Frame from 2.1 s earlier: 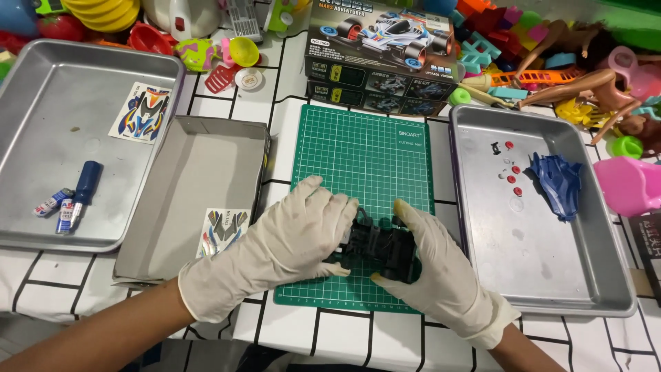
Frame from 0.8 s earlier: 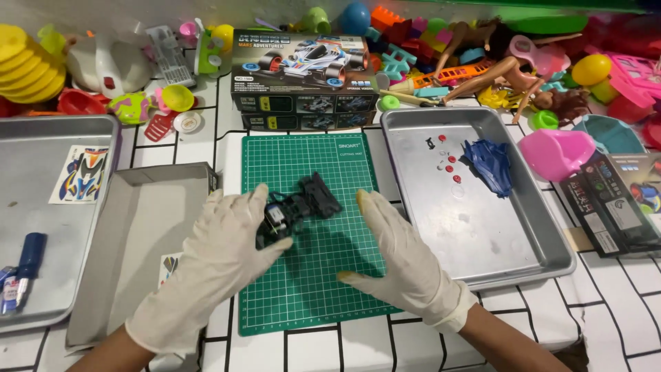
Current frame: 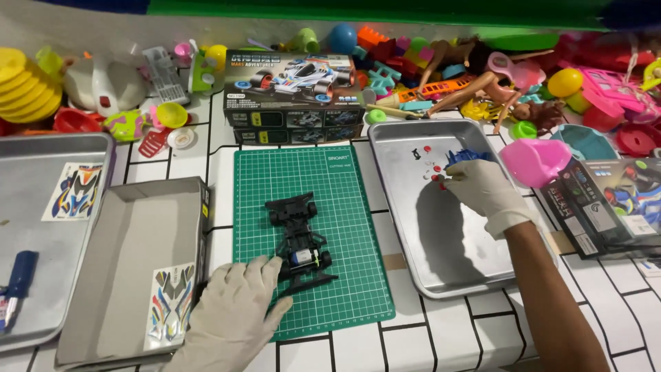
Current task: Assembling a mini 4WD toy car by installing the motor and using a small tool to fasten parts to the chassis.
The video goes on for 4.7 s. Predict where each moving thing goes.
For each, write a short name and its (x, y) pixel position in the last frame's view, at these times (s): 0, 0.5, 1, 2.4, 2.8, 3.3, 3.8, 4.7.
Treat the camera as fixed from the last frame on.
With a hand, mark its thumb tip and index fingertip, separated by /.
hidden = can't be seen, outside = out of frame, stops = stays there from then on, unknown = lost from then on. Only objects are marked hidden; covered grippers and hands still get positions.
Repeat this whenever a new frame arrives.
black toy car chassis: (299, 243) (299, 243) (302, 247) (323, 274) (326, 279) (329, 291) (330, 289) (321, 297)
blue car body shell: (467, 158) (467, 158) (466, 167) (466, 208) (458, 217) (455, 216) (446, 216) (290, 296)
left hand: (290, 301)/(276, 261) (305, 304)/(269, 268) (305, 301)/(280, 266) (313, 318)/(296, 270) (299, 303)/(281, 260) (315, 328)/(289, 248) (303, 334)/(277, 265) (300, 339)/(281, 271)
right hand: (447, 183)/(446, 175) (443, 183)/(441, 172) (475, 176)/(476, 164) (486, 238)/(487, 194) (487, 243)/(482, 208) (469, 248)/(472, 197) (465, 238)/(472, 197) (355, 316)/(324, 279)

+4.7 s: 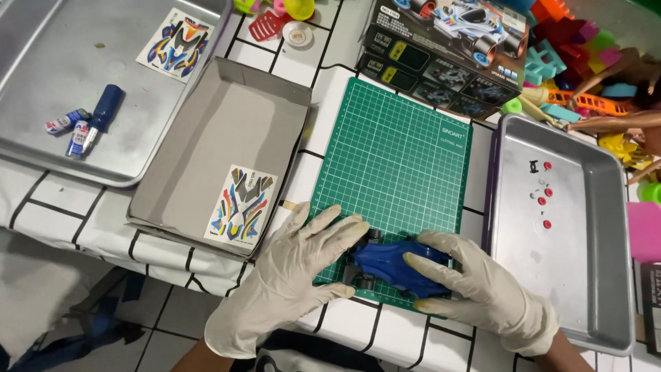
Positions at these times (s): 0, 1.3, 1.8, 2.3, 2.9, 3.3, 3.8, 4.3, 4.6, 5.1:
black toy car chassis: (390, 269) (410, 269) (388, 261) (469, 248) (514, 252) (469, 225) (432, 219) (397, 229) (407, 232) (398, 232)
blue car body shell: (401, 267) (420, 266) (402, 258) (474, 252) (523, 267) (482, 237) (439, 232) (435, 231) (434, 229) (421, 233)
left hand: (351, 296)/(367, 227) (362, 289)/(389, 246) (348, 291)/(361, 242) (424, 312)/(415, 197) (514, 288)/(534, 215) (476, 271)/(473, 186) (424, 210)/(434, 183) (350, 190)/(396, 185) (411, 186)/(419, 192) (400, 197)/(395, 184)
right hand: (418, 302)/(410, 255) (453, 297)/(443, 252) (429, 266)/(452, 259) (498, 267)/(525, 229) (495, 267)/(574, 228) (473, 240)/(499, 226) (444, 238)/(481, 198) (439, 235)/(473, 202) (440, 229)/(463, 199) (425, 232)/(444, 196)

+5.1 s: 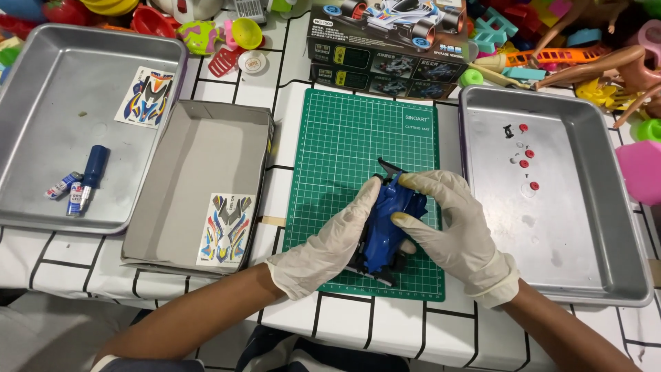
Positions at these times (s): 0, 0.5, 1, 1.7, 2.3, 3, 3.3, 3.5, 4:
black toy car chassis: (382, 225) (386, 220) (407, 213) (411, 218) (403, 205) (389, 219) (408, 226) (409, 222) (402, 216)
blue car body shell: (390, 221) (393, 218) (421, 218) (408, 252) (404, 226) (387, 244) (406, 253) (410, 244) (394, 241)
small black body clip: (508, 131) (508, 131) (508, 131) (508, 131) (522, 129) (552, 123) (450, 243) (430, 231) hidden
left hand: (371, 190)/(373, 180) (370, 184)/(375, 175) (421, 230)/(424, 185) (415, 237)/(422, 200) (411, 224)/(405, 191) (387, 237)/(366, 212) (397, 239)/(390, 213) (392, 240)/(390, 215) (387, 226)/(383, 205)
right hand: (394, 219)/(404, 181) (377, 251)/(401, 181) (410, 249)/(452, 196) (428, 227)/(442, 213) (535, 137)/(524, 125) (559, 134)/(566, 120) (463, 237)/(466, 252) (446, 226)/(447, 229) (428, 224)/(425, 214)

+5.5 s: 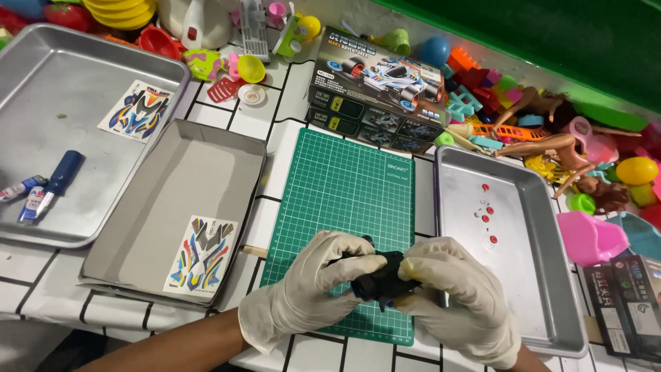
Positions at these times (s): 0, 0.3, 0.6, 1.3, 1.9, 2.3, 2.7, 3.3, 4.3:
black toy car chassis: (380, 277) (381, 283) (377, 283) (380, 255) (374, 260) (371, 262) (379, 276) stops
blue car body shell: hidden hidden hidden (380, 259) (374, 260) (373, 262) (379, 277) (382, 285) (377, 284)
red guide roller: (493, 239) (493, 239) (493, 239) (497, 238) (500, 237) (483, 234) (464, 229) (424, 249) (421, 244)
left hand: (378, 276)/(381, 260) (373, 277)/(381, 264) (374, 279)/(376, 263) (386, 261)/(374, 230) (382, 252)/(370, 232) (381, 255)/(371, 234) (389, 268)/(381, 242) (393, 276)/(385, 246) (388, 273)/(379, 246)
right hand: (392, 294)/(412, 264) (392, 300)/(411, 274) (398, 291)/(409, 278) (443, 231)/(445, 192) (518, 242)/(509, 241) (517, 238)/(513, 244) (472, 237)/(467, 223) (431, 257)/(430, 238) (428, 261)/(437, 246)

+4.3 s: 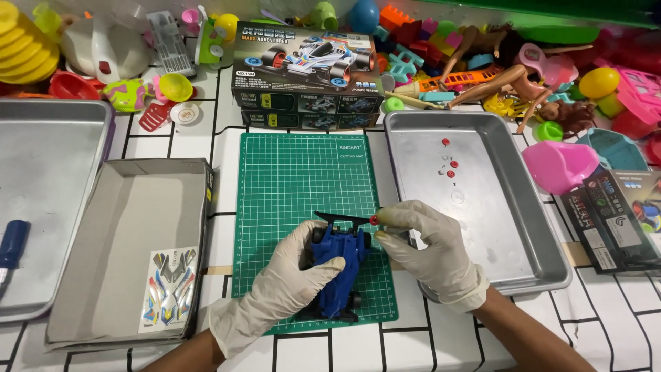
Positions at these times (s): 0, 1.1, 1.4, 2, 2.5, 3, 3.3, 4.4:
black toy car chassis: (339, 267) (334, 295) (317, 308) (309, 303) (308, 302) (311, 302) (326, 283) (319, 233)
blue car body shell: (339, 271) (334, 295) (321, 310) (314, 303) (313, 303) (317, 302) (327, 283) (323, 231)
red guide roller: (374, 220) (392, 275) (377, 315) (365, 313) (366, 312) (371, 310) (380, 259) (308, 178)
red guide roller: (454, 164) (408, 197) (391, 209) (362, 261) (362, 261) (361, 259) (343, 222) (268, 205)
red guide roller: (450, 174) (450, 174) (450, 174) (450, 174) (450, 174) (450, 174) (450, 174) (395, 220)
left hand: (344, 258)/(335, 233) (346, 283)/(344, 260) (343, 309)/(342, 280) (326, 302)/(332, 288) (326, 300)/(335, 289) (330, 297)/(345, 284) (347, 278)/(345, 250) (314, 215)/(300, 209)
right hand: (379, 237)/(381, 220) (474, 152)/(466, 146) (391, 215)/(388, 199) (360, 265)/(352, 255) (361, 266)/(354, 254) (362, 265)/(355, 251) (404, 214)/(405, 214) (391, 227)/(389, 207)

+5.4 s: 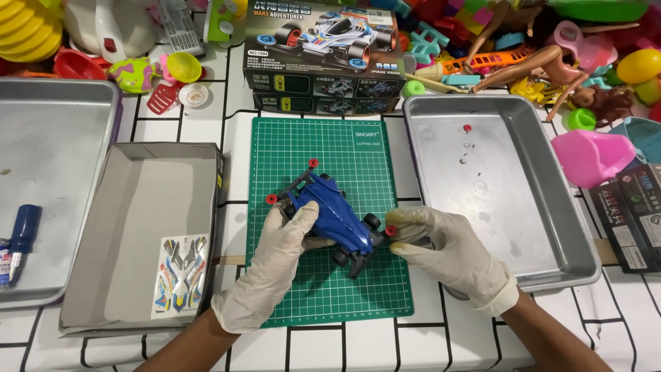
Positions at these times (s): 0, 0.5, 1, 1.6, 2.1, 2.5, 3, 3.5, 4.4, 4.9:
black toy car chassis: (328, 220) (330, 217) (333, 218) (325, 209) (324, 205) (324, 206) (325, 207) (324, 206) (348, 247) (357, 269)
blue car body shell: (332, 217) (333, 213) (337, 215) (329, 206) (327, 202) (327, 203) (328, 204) (327, 203) (349, 245) (359, 270)
red guide roller: (313, 163) (311, 164) (311, 163) (295, 159) (289, 159) (290, 161) (292, 160) (293, 159) (367, 183) hidden
red guide roller: (271, 199) (270, 201) (273, 204) (267, 206) (264, 207) (263, 208) (267, 207) (267, 205) (309, 191) (337, 208)
red guide roller: (390, 230) (389, 227) (390, 228) (382, 205) (381, 197) (381, 197) (383, 200) (382, 201) (388, 295) (381, 327)
red guide roller: (467, 128) (467, 128) (440, 161) (394, 215) (366, 249) (365, 250) (362, 254) (364, 252) (328, 307) (321, 327)
tiny metal screw: hidden hidden hidden hidden hidden hidden hidden hidden (472, 169) (388, 217)
left hand: (320, 203)/(309, 200) (314, 205)/(305, 194) (322, 210)/(311, 195) (327, 199)/(301, 197) (306, 202)/(296, 195) (304, 202)/(297, 192) (308, 201)/(301, 196) (310, 203)/(303, 197) (340, 224)/(335, 207) (358, 248)/(349, 220)
right hand: (394, 245)/(394, 227) (484, 128)/(480, 122) (488, 116)/(487, 105) (397, 221)/(392, 198) (367, 257)/(362, 242) (366, 259)/(361, 245) (363, 259)/(359, 250) (412, 222)/(417, 225) (475, 174)/(472, 168) (396, 225)/(390, 213)

